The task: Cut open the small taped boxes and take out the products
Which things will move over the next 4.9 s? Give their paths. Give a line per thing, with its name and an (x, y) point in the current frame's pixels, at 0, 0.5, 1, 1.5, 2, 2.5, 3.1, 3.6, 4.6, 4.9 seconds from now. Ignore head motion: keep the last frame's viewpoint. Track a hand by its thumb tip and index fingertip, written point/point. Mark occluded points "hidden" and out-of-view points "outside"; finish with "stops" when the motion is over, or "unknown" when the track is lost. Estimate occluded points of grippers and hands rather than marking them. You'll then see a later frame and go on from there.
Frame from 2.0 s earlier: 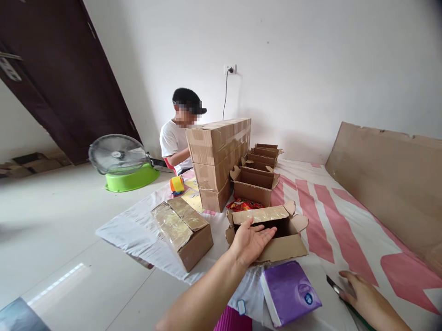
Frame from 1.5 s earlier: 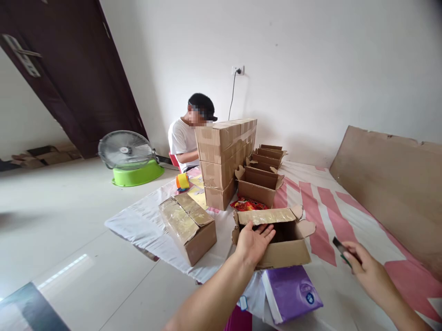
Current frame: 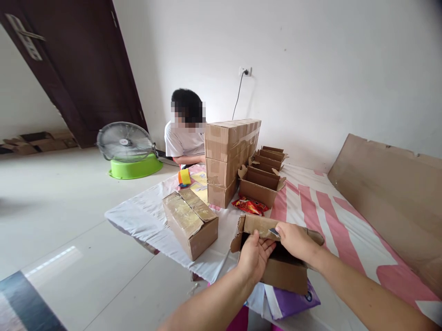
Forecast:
small cardboard box with open flaps: (275, 255) (284, 259) (285, 258) (286, 255) (286, 258) (288, 258) (287, 257) (289, 257) (285, 251) (290, 243)
green utility knife: (278, 234) (303, 239) (301, 235) (296, 233) (293, 233) (290, 236) (295, 231) (304, 237) (328, 242) (333, 261)
left hand: (260, 231)/(269, 229) (262, 230)/(272, 232) (264, 231)/(274, 232) (266, 232)/(275, 231) (275, 232)/(275, 231) (281, 235)/(277, 233) (278, 236)/(278, 235) (275, 238)/(276, 237) (274, 236)/(269, 232) (277, 237)/(270, 230)
right hand: (276, 226)/(277, 237) (280, 238)/(268, 234) (279, 231)/(274, 230) (278, 229)/(276, 227) (281, 233)/(275, 229) (279, 232)/(278, 235) (287, 228)/(287, 229) (293, 233)/(292, 235) (295, 241)/(289, 246) (298, 253)/(289, 255)

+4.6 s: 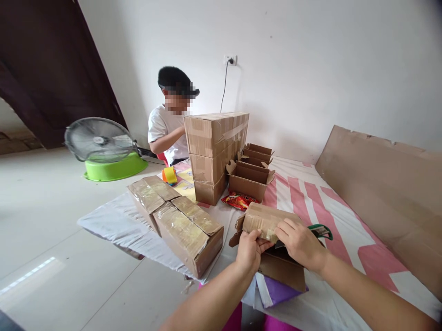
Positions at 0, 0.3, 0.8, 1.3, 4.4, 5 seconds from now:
small cardboard box with open flaps: (274, 244) (279, 235) (280, 235) (278, 238) (244, 214) (244, 214)
green utility knife: (314, 232) (323, 249) (322, 247) (330, 294) hidden (427, 325)
left hand: (263, 230)/(258, 226) (265, 231)/(259, 224) (275, 229)/(269, 227) (269, 223)/(264, 219) (236, 213)/(239, 212) (266, 296)/(259, 267)
right hand: (283, 233)/(278, 239) (287, 245)/(278, 248) (281, 260)/(274, 258) (275, 307)/(274, 315) unknown

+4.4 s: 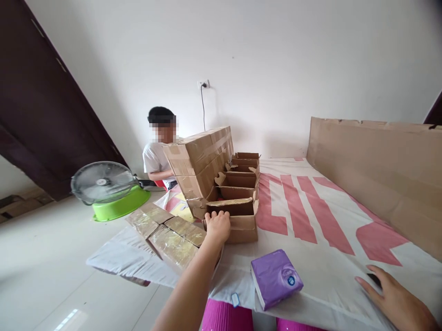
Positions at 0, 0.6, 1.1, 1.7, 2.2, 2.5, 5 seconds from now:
small cardboard box with open flaps: (233, 221) (232, 221) (232, 221) (232, 224) (230, 223) (232, 210) hidden
purple tissue pack: (276, 279) (276, 279) (305, 193) (294, 238) (292, 244) (287, 245) (241, 214)
left hand: (223, 221)/(228, 220) (261, 295)/(254, 269) (302, 211)/(295, 190) (235, 234)/(241, 219) (234, 225)/(234, 219) (239, 215)/(239, 210) (244, 220)/(246, 207)

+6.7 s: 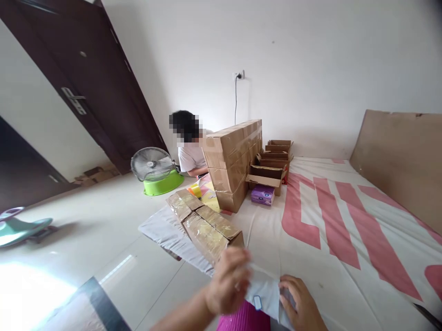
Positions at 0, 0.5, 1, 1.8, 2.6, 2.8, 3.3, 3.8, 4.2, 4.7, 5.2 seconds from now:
green utility knife: hidden outside outside outside outside outside hidden hidden hidden outside (338, 263)
small box with yellowish tape: (213, 235) (213, 235) (255, 249) (310, 270) (352, 286) (353, 288) (354, 289) (354, 290) (352, 288) (344, 282) (322, 275)
small taped cardboard box: (183, 207) (183, 207) (205, 226) (250, 223) (256, 221) (253, 221) (250, 224) stops
right hand: (283, 295)/(279, 287) (260, 309)/(266, 267) (273, 277)/(296, 240) (338, 307)/(351, 275) (415, 323)/(418, 285) (397, 316)/(407, 288) (354, 254)/(339, 245) (339, 252)/(336, 258) (352, 261)/(342, 263) outside (355, 278)/(330, 254)

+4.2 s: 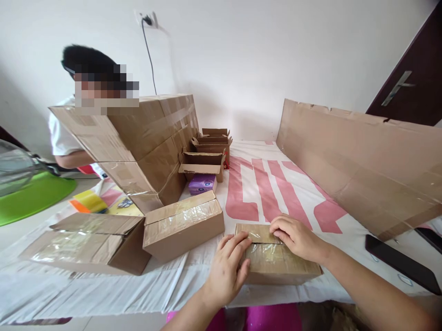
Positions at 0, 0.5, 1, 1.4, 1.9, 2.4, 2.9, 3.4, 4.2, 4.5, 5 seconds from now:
green utility knife: hidden (328, 248) (274, 237) (300, 239) (340, 250) (345, 256) (339, 247) (352, 235) (343, 282) stops
small box with yellowish tape: (276, 254) (271, 253) (256, 258) (261, 254) (272, 252) (274, 255) (274, 256) (276, 267) stops
left hand: (245, 257)/(253, 241) (244, 274)/(248, 263) (240, 277)/(246, 263) (241, 274)/(246, 263) (240, 274)/(246, 265) (246, 265)/(240, 258) (247, 268)/(242, 261) (237, 278)/(247, 280) (253, 262)/(254, 258) (251, 264)/(255, 257) (251, 263)/(253, 247)
right hand: (276, 229)/(270, 234) (326, 251)/(326, 245) (279, 242)/(261, 231) (287, 238)/(261, 240) (348, 247)/(314, 241) (339, 262)/(322, 241) (307, 241)/(283, 237) (345, 238)/(328, 220) (284, 224)/(273, 217) (270, 232)/(255, 231) (277, 229)/(274, 237)

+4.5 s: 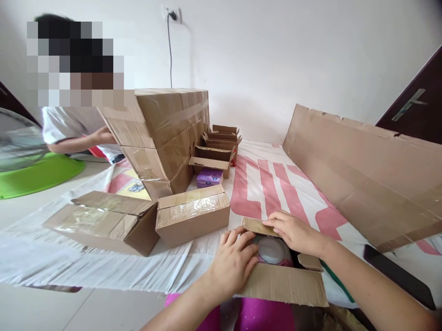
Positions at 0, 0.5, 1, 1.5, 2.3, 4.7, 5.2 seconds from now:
small box with yellowish tape: (280, 263) (281, 263) (287, 267) (291, 265) (292, 270) (280, 255) (280, 255)
left hand: (256, 256)/(260, 250) (256, 255)/(258, 240) (260, 256)/(259, 246) (263, 255)/(264, 250) (267, 251)/(269, 234) (232, 301)/(225, 304) unknown
right hand: (276, 228)/(261, 226) (282, 226)/(278, 234) (300, 233)/(299, 241) (322, 224)/(322, 230) (347, 220)/(350, 229) (315, 297)/(313, 299) (333, 292)/(330, 302)

